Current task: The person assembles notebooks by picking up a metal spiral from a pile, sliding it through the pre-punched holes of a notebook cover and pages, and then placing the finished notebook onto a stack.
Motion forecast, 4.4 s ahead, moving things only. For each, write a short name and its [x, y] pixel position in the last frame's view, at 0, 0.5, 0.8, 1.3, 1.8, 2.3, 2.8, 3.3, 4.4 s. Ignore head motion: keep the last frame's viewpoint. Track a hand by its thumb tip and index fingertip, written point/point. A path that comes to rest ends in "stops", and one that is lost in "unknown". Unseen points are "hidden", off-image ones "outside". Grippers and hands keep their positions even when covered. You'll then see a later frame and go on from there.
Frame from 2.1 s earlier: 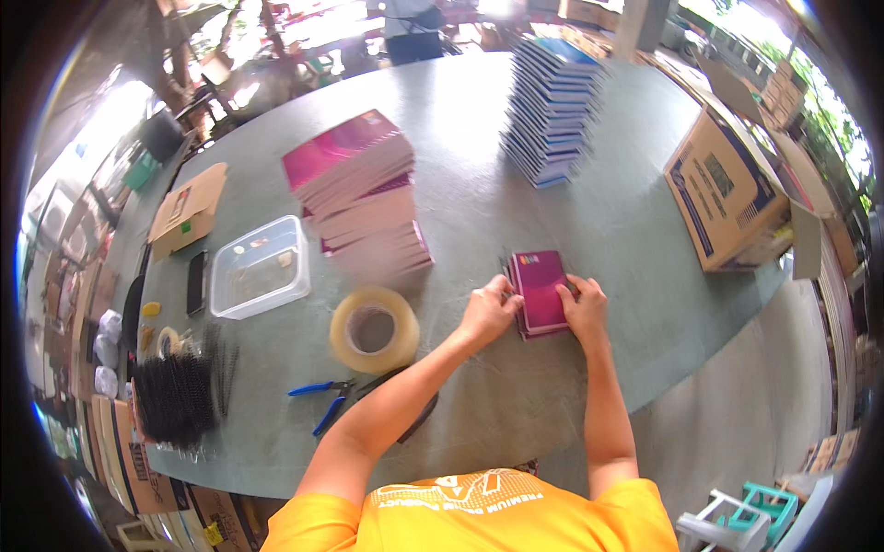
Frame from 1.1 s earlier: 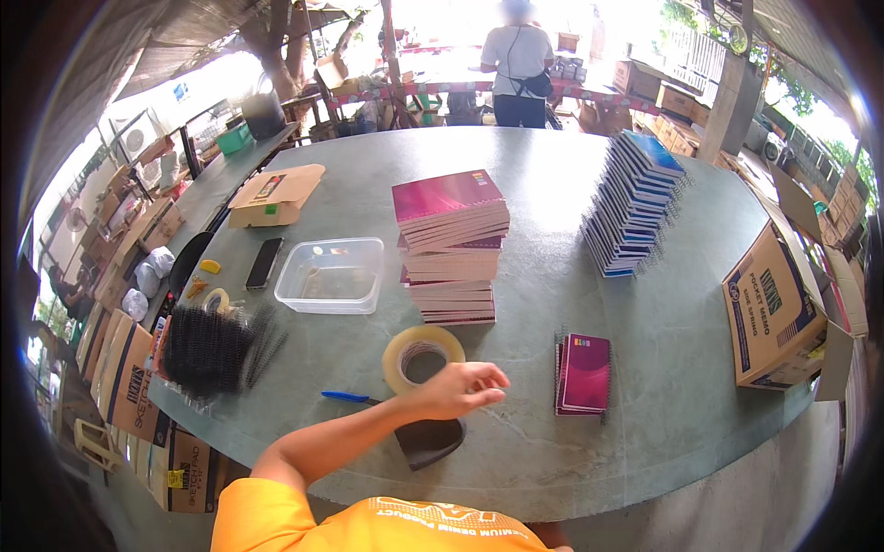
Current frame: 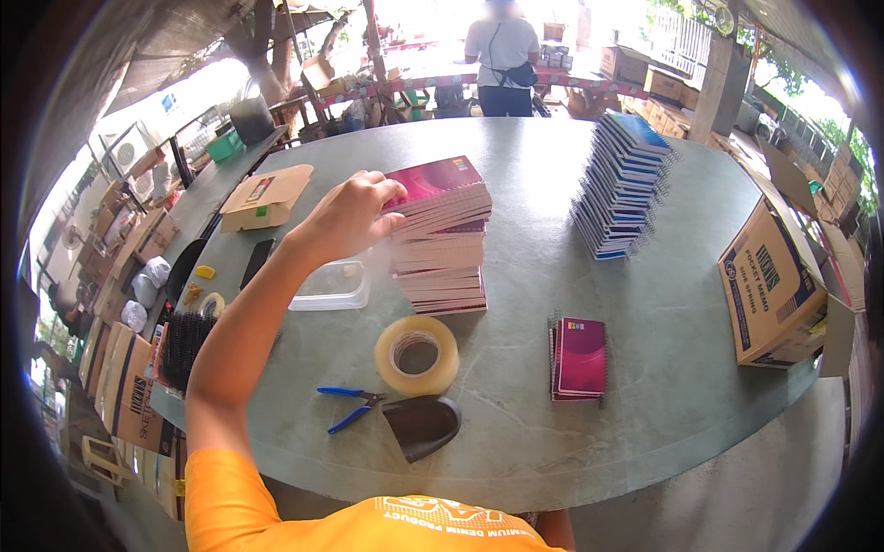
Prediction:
magenta notebook: [434, 181] [434, 181] [436, 180] [438, 183] [423, 322] [420, 340] [398, 341] [395, 331] [404, 339]
left hand: [399, 220]/[398, 197] [414, 223]/[417, 192] [405, 217]/[409, 193] [406, 226]/[411, 196] [373, 318]/[389, 307] [413, 354]/[408, 334] [348, 352]/[345, 333] [252, 347]/[246, 346] [364, 341]/[364, 336]
right hand: [544, 460]/[546, 466] [544, 451]/[547, 455] [544, 447]/[548, 451] [548, 449]/[551, 452] [543, 551]/[546, 551] [428, 354]/[441, 331] [390, 345]/[392, 338] [393, 329]/[396, 321] [391, 340]/[386, 332]

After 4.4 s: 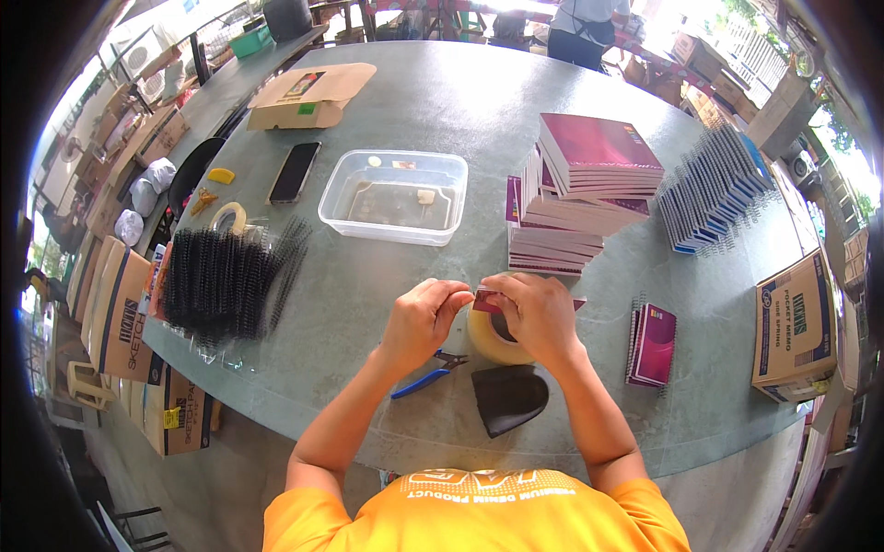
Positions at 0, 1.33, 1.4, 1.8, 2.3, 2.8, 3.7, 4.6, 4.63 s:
magenta notebook: [518, 301] [517, 316] [518, 312] [520, 307] [515, 303] [516, 302] [537, 310] [516, 307] [519, 306]
dark rubber pad: [510, 399] [510, 399] [510, 399] [510, 399] [504, 374] [474, 335] [501, 294] [520, 375] [520, 395]
black metal spiral: [449, 294] [454, 302] [456, 298] [450, 289] [442, 278] [462, 283] [522, 302] [509, 294] [510, 295]
left hand: [465, 295]/[463, 288] [449, 299]/[452, 285] [442, 302]/[448, 287] [446, 288]/[443, 278] [479, 380]/[473, 335] [442, 327]/[461, 291] [474, 282]/[478, 243] [519, 365]/[529, 337] [521, 374]/[531, 346]
right hand: [494, 297]/[488, 286] [486, 299]/[482, 281] [478, 298]/[480, 282] [481, 292]/[485, 278] [536, 307]/[536, 287] [527, 311]/[520, 286] [532, 319]/[523, 299] stops

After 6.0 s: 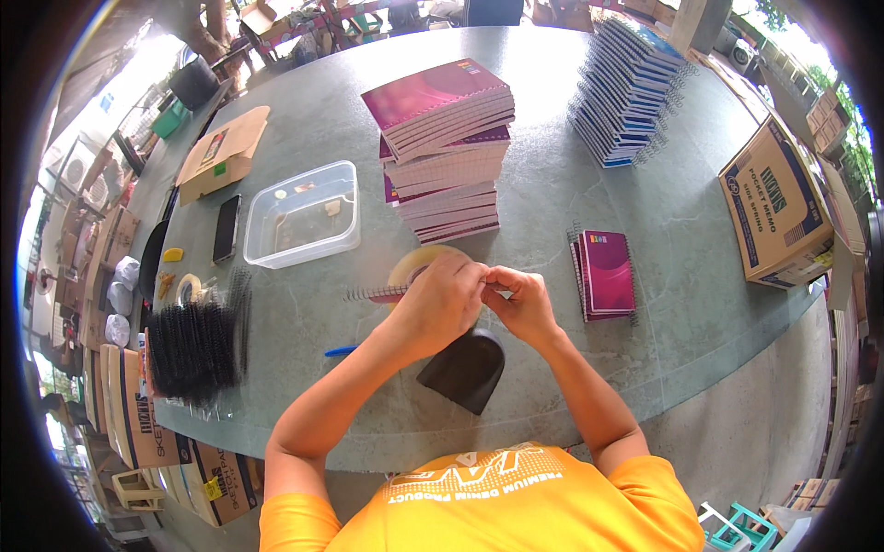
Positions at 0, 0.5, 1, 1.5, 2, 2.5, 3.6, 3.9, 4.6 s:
magenta notebook: [407, 294] [557, 257] [611, 271] [599, 263] [609, 260] stops
magenta notebook: [435, 92] [435, 92] [435, 92] [435, 92] [435, 92] [430, 94] [414, 275] [420, 279] [427, 281]
black metal spiral: [398, 291] [554, 248] [586, 263] [572, 257] [584, 259] stops
left hand: [477, 295]/[481, 278] [507, 277]/[516, 249] [584, 271]/[558, 261] [581, 264]/[568, 250] [416, 137]/[415, 106] [388, 132]/[394, 118] [251, 353]/[245, 353] [231, 350]/[229, 354] [399, 334]/[389, 285]
right hand: [480, 291]/[474, 279] [588, 257]/[586, 246] [611, 290]/[620, 270] [618, 266]/[620, 243] [650, 246]/[650, 228] [502, 184]/[492, 150] [422, 276]/[417, 266] [415, 278]/[414, 267] [407, 282]/[411, 271]

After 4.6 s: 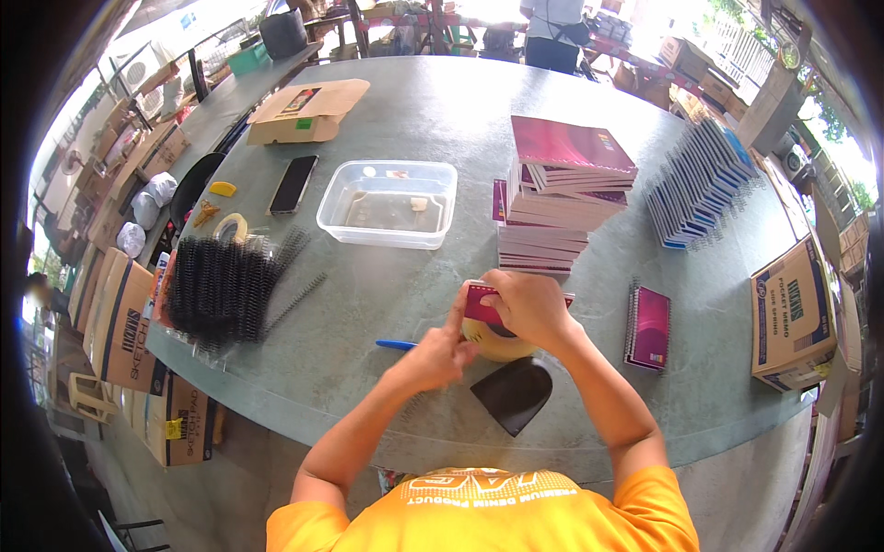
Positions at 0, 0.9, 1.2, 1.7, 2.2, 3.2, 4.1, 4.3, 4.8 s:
magenta notebook: [503, 302] [500, 303] [500, 305] [507, 311] [510, 299] [520, 300] [528, 300] [510, 299] [487, 295]
dark rubber pad: [514, 395] [514, 395] [514, 395] [514, 395] [505, 392] [494, 323] [522, 337] [512, 387] [504, 392]
black metal spiral: [431, 384] [446, 294] [445, 294] [409, 297] [447, 280] [489, 282] [499, 288] [510, 287] [485, 286]
left hand: [459, 343]/[461, 295] [454, 304]/[452, 287] [451, 298]/[450, 280] [445, 296]/[443, 281] [484, 375]/[478, 337] [475, 298]/[484, 272] [510, 320]/[518, 293] [513, 360]/[525, 341] [545, 326]/[555, 311]
right hand: [484, 297]/[490, 288] [482, 296]/[477, 287] [481, 300]/[476, 290] [470, 294]/[474, 281] [520, 303]/[520, 284] [523, 317]/[519, 297] [519, 317]/[511, 301] [522, 312]/[515, 287] [535, 323]/[529, 316]

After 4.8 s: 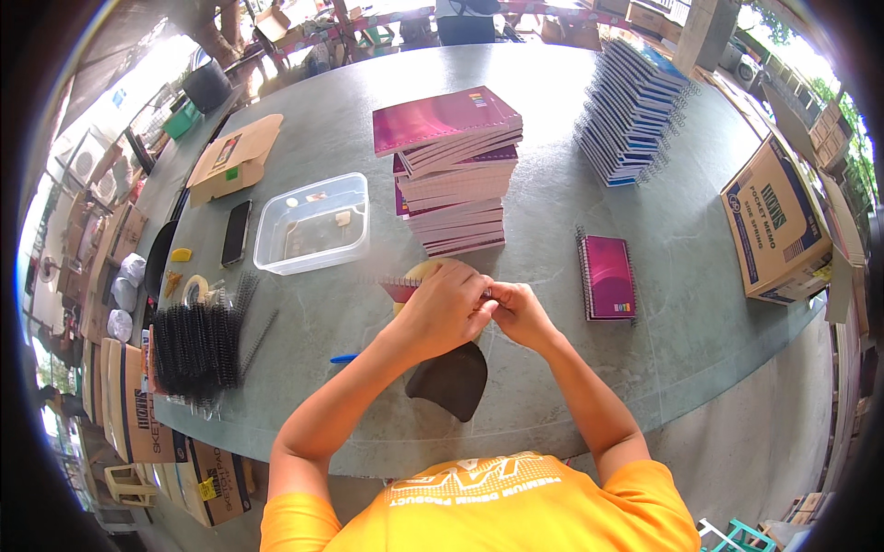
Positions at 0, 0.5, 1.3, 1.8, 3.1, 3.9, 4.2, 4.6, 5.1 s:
magenta notebook: [414, 290] [443, 291] [518, 269] [612, 275] stops
magenta notebook: [445, 117] [445, 117] [445, 117] [445, 117] [457, 284] [449, 262] [449, 269] [439, 269] [428, 281]
black metal spiral: [412, 282] [443, 286] [542, 277] [635, 274] hidden hidden hidden hidden hidden
black metal spiral: hidden hidden hidden hidden hidden [279, 281] [402, 273] [407, 285] [393, 294]
left hand: [480, 307]/[487, 289] [474, 302]/[480, 286] [505, 330]/[506, 302] [489, 325]/[489, 303] [312, 301]/[307, 286] [302, 275]/[291, 251] [419, 321]/[407, 260] [411, 325]/[406, 265] [374, 300]/[378, 293]
right hand: [478, 304]/[470, 298] [476, 302]/[468, 296] [531, 279]/[523, 280] [631, 283]/[638, 265] [458, 296]/[444, 281] [432, 267]/[431, 258] [429, 267]/[428, 260] [423, 272]/[420, 266] [411, 278]/[406, 272]

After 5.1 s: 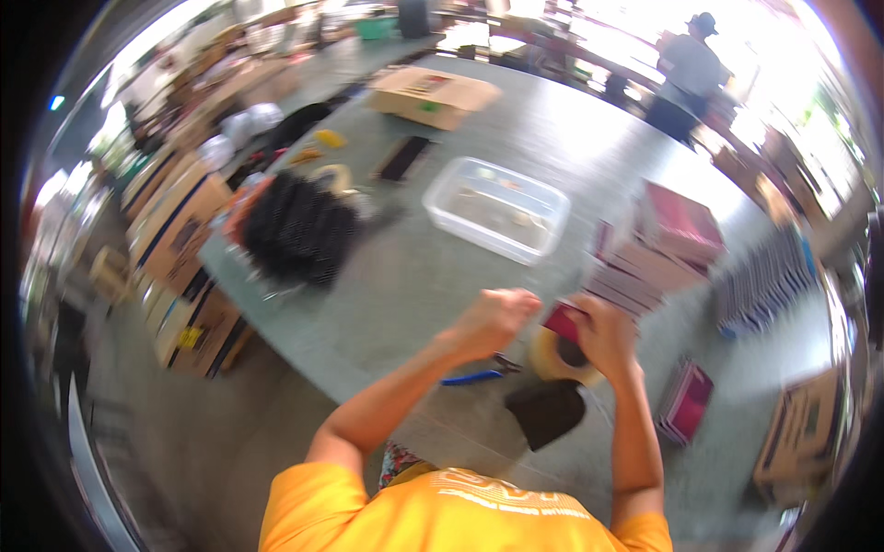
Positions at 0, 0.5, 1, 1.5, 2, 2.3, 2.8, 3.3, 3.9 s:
magenta notebook: [570, 322] [571, 326] [572, 328] [579, 327] [585, 332] [577, 333] [584, 336] [600, 343] [582, 339]
dark rubber pad: [547, 413] [547, 413] [547, 413] [547, 413] [550, 292] [557, 305] [586, 305] [598, 346] [564, 404]
black metal spiral: [547, 314] [540, 315] [540, 306] [529, 303] [568, 310] [577, 316] [590, 329] [613, 342] [604, 335]
left hand: [536, 311]/[537, 305] [555, 320]/[548, 312] [542, 314]/[540, 296] [545, 312]/[540, 296] [545, 324]/[559, 290] [544, 318]/[569, 298] [573, 304]/[597, 288] [588, 322]/[609, 301] [586, 336]/[595, 316]
right hand: [572, 313]/[570, 305] [576, 323]/[569, 306] [570, 328]/[565, 315] [567, 316]/[575, 300] [605, 340]/[604, 325] [600, 344]/[599, 324] [596, 348]/[597, 329] [594, 351]/[592, 331] [609, 348]/[611, 326]

